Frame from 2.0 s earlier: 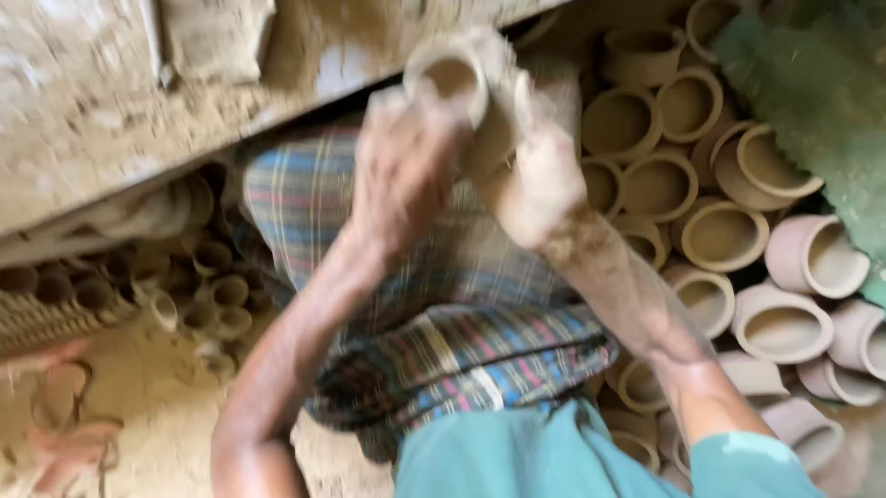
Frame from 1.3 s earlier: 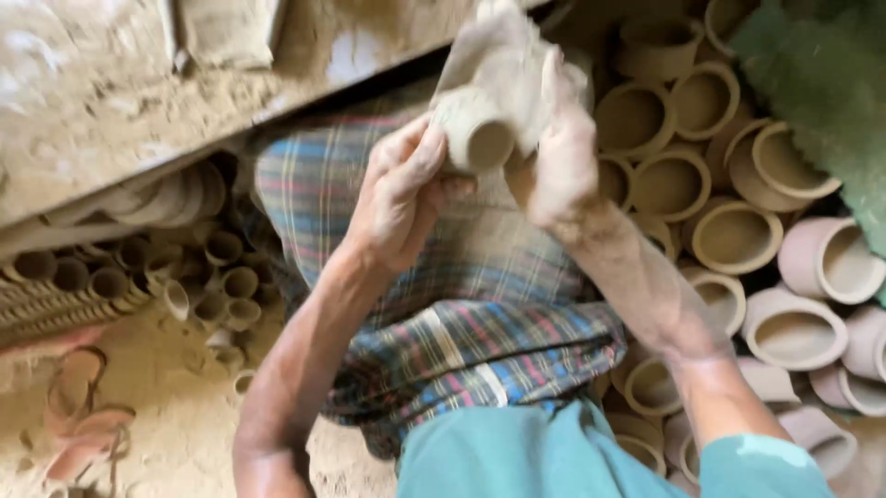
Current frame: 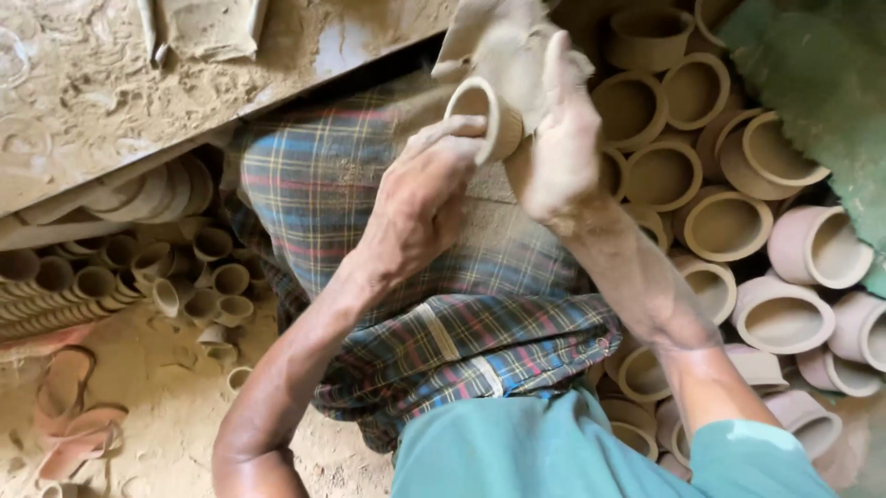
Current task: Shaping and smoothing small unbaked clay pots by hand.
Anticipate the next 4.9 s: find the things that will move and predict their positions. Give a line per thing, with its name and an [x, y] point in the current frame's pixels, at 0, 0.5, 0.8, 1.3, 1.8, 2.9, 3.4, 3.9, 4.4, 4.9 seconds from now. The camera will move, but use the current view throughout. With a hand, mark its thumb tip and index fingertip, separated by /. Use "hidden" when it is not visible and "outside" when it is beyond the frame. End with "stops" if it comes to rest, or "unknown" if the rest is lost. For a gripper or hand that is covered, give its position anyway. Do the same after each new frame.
small ribbed clay cup: [483, 122] [446, 107] [486, 130] [479, 133] [449, 105] [436, 121] [439, 142] [416, 137] [409, 129] [417, 129]
worn clay-dusted sandpaper piece: [505, 58] [544, 69] [519, 65] [502, 73] [528, 84] [512, 103] [511, 109] [512, 131] [514, 123] [466, 186]
left hand: [459, 176]/[478, 155] [425, 137]/[450, 119] [485, 179]/[512, 160] [469, 179]/[476, 156] [432, 130]/[456, 109] [395, 129]/[435, 96] [452, 180]/[428, 137] [427, 165]/[390, 90] [413, 159]/[396, 82] [404, 157]/[423, 84]
right hand: [579, 52]/[523, 27] [570, 121]/[536, 69] [552, 65]/[493, 88] [550, 63]/[480, 44] [557, 104]/[521, 41] [569, 55]/[502, 25] [571, 68]/[506, 45] [561, 130]/[521, 119] [543, 130]/[498, 106] [435, 222]/[444, 141]

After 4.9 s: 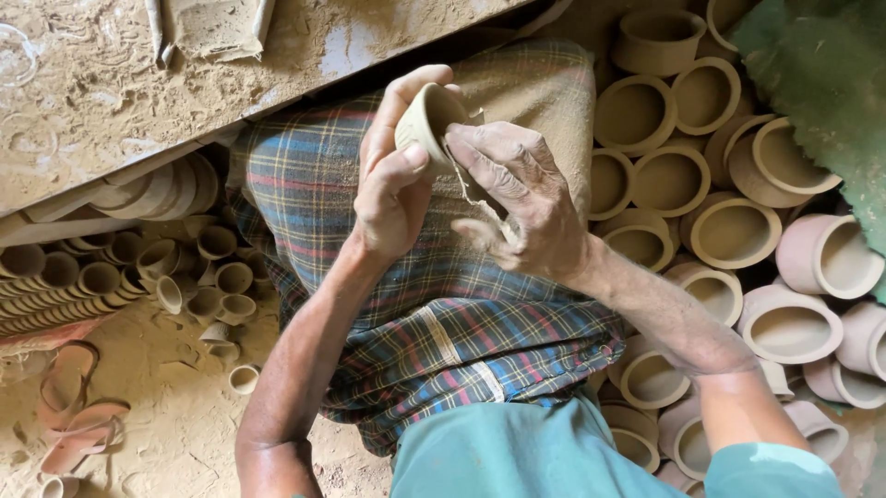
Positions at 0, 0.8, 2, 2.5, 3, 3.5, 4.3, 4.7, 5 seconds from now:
small ribbed clay cup: [431, 127] [430, 149] [429, 140] [439, 145] [481, 108] [451, 72] [472, 142] [474, 104] [472, 124]
worn clay-dusted sandpaper piece: [478, 187] [488, 150] [468, 176] [494, 204] [504, 176] [516, 119] [517, 198] [518, 94] [528, 106]
left hand: [416, 155]/[438, 82] [414, 138]/[449, 113] [429, 95]/[450, 105] [435, 127]/[454, 106] [489, 93]/[493, 86] [437, 49]/[460, 57] [463, 131]/[487, 99] [455, 55]/[479, 55] [462, 54]/[492, 83]
right hand: [446, 222]/[458, 140] [457, 190]/[438, 168] [449, 203]/[430, 202] [480, 172]/[461, 211] [474, 198]/[465, 179] [523, 162]/[509, 177] [496, 167]/[464, 173] [476, 145]/[471, 135] [459, 164]/[463, 140]

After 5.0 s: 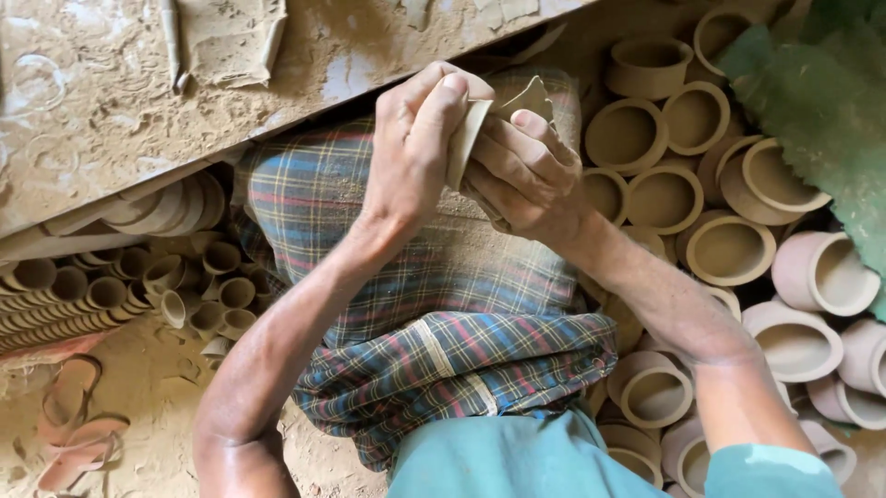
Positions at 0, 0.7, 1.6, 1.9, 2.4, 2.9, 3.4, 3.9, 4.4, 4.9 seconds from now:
small ribbed clay cup: [462, 141] [467, 127] [478, 163] [463, 126] [485, 131] [475, 158] [466, 136] [449, 98] [445, 143] [464, 155]
worn clay-dusted sandpaper piece: [515, 125] [489, 179] [508, 201] [499, 155] [520, 179] [510, 203] [507, 127] [534, 127] [512, 131] [490, 209]
left hand: [451, 79]/[481, 104] [445, 74]/[478, 92] [496, 143]/[496, 120] [444, 68]/[477, 103] [473, 124]/[486, 107] [496, 144]/[498, 115] [453, 74]/[484, 105] [441, 66]/[442, 68] [425, 83]/[466, 116] [471, 158]/[473, 122]
right hand: [452, 178]/[455, 156] [480, 192]/[457, 187] [529, 129]/[472, 137] [464, 180]/[452, 169] [494, 159]/[465, 145] [528, 145]/[467, 148] [447, 186]/[450, 165] [552, 133]/[505, 121] [445, 168]/[436, 160] [475, 180]/[455, 182]

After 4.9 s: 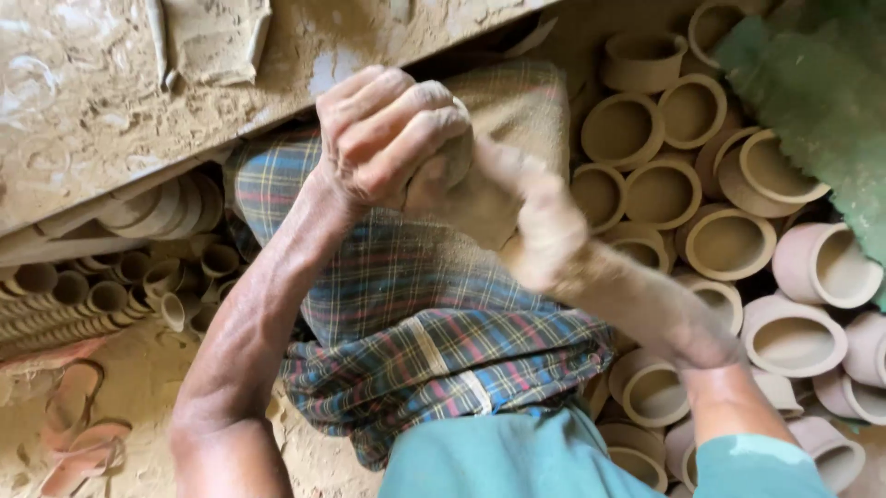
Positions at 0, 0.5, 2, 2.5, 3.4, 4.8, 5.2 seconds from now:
small ribbed clay cup: [450, 145] [466, 161] [406, 114] [414, 117] [422, 127] [435, 146] [444, 129]
worn clay-dusted sandpaper piece: [482, 201] [508, 195] [520, 116] [449, 182] [467, 202] [490, 162] [481, 173]
left hand: [456, 146]/[458, 112] [463, 139]/[478, 129] [371, 56]/[418, 67] [379, 69]/[431, 84] [388, 70]/[440, 89] [413, 116]/[436, 110] [432, 78]/[457, 93]
right hand: [465, 172]/[446, 175] [485, 184]/[472, 196] [518, 122]/[492, 100] [436, 237]/[418, 176] [439, 196]/[430, 156] [467, 177]/[441, 134] [445, 181]/[445, 159]

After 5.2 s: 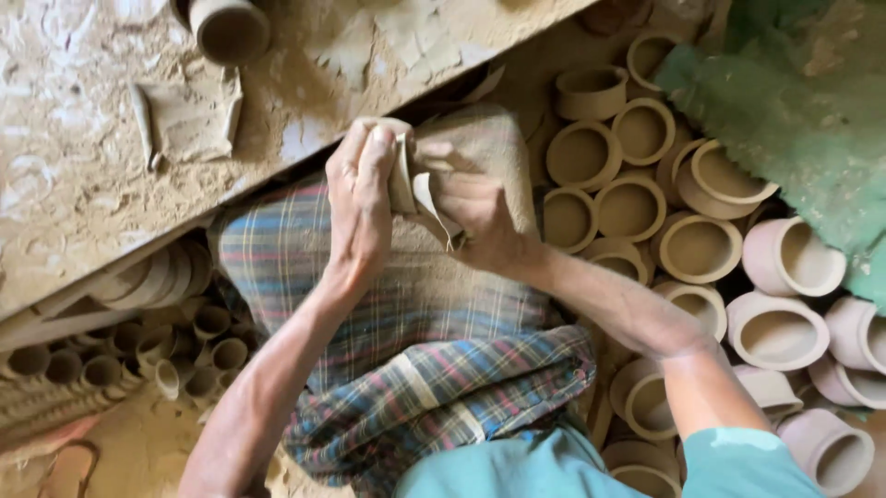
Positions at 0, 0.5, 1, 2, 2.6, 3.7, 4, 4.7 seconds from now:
small ribbed clay cup: [397, 173] [409, 198] [399, 177] hidden [422, 160] [356, 175] [365, 192] [387, 182]
worn clay-dusted sandpaper piece: [436, 208] [461, 193] [429, 233] [448, 176] [456, 184] [521, 156] [464, 242] [411, 254]
left hand: [378, 131]/[405, 140] [388, 174]/[413, 163] [380, 125]/[418, 145] [416, 189]/[419, 159] [402, 121]/[420, 140] [309, 128]/[380, 152] [320, 142]/[381, 159] [374, 145]/[396, 172]
right hand: [405, 218]/[402, 199] [451, 193]/[416, 171] [404, 209]/[394, 196] [446, 173]/[411, 158] [432, 204]/[415, 179] [497, 169]/[481, 141] [460, 233]/[432, 199] [388, 240]/[383, 217]

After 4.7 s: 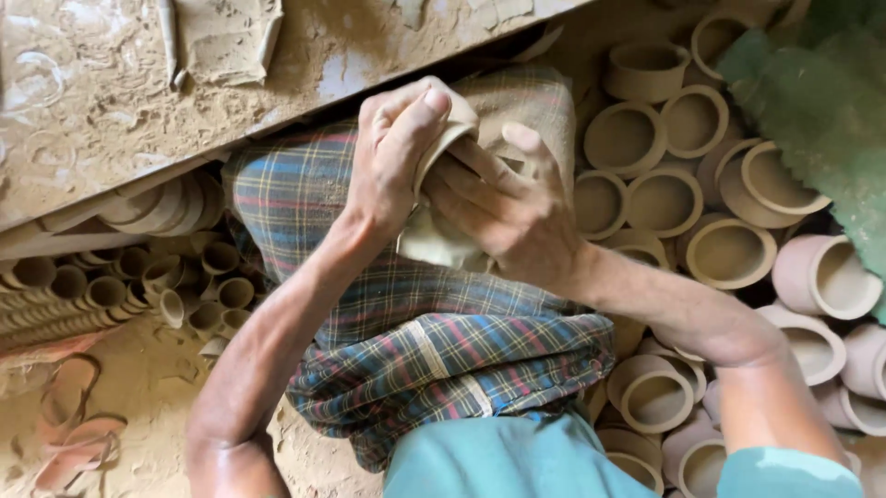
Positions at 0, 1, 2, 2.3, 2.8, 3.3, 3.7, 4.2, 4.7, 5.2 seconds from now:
small ribbed clay cup: [443, 145] [452, 148] [420, 90] [434, 96] [446, 87] [437, 97] [429, 83] [442, 89] [435, 105] [453, 88]
worn clay-dusted sandpaper piece: [450, 228] [507, 149] [464, 179] [443, 178] [469, 153] [491, 137] [468, 165] [459, 167] [493, 138] [450, 179]
left hand: [439, 99]/[453, 135] [456, 129]/[457, 99] [391, 20]/[436, 65] [420, 46]/[450, 87] [420, 44]/[449, 85] [431, 74]/[438, 74] [396, 4]/[448, 51] [423, 31]/[455, 81] [416, 86]/[435, 72] [437, 35]/[442, 89]
right hand: [427, 209]/[426, 183] [503, 159]/[472, 131] [447, 155]/[429, 115] [437, 164]/[428, 133] [440, 170]/[426, 153] [496, 136]/[465, 120] [453, 140]/[445, 90] [435, 136]/[429, 121] [482, 140]/[463, 115] [434, 161]/[423, 125]

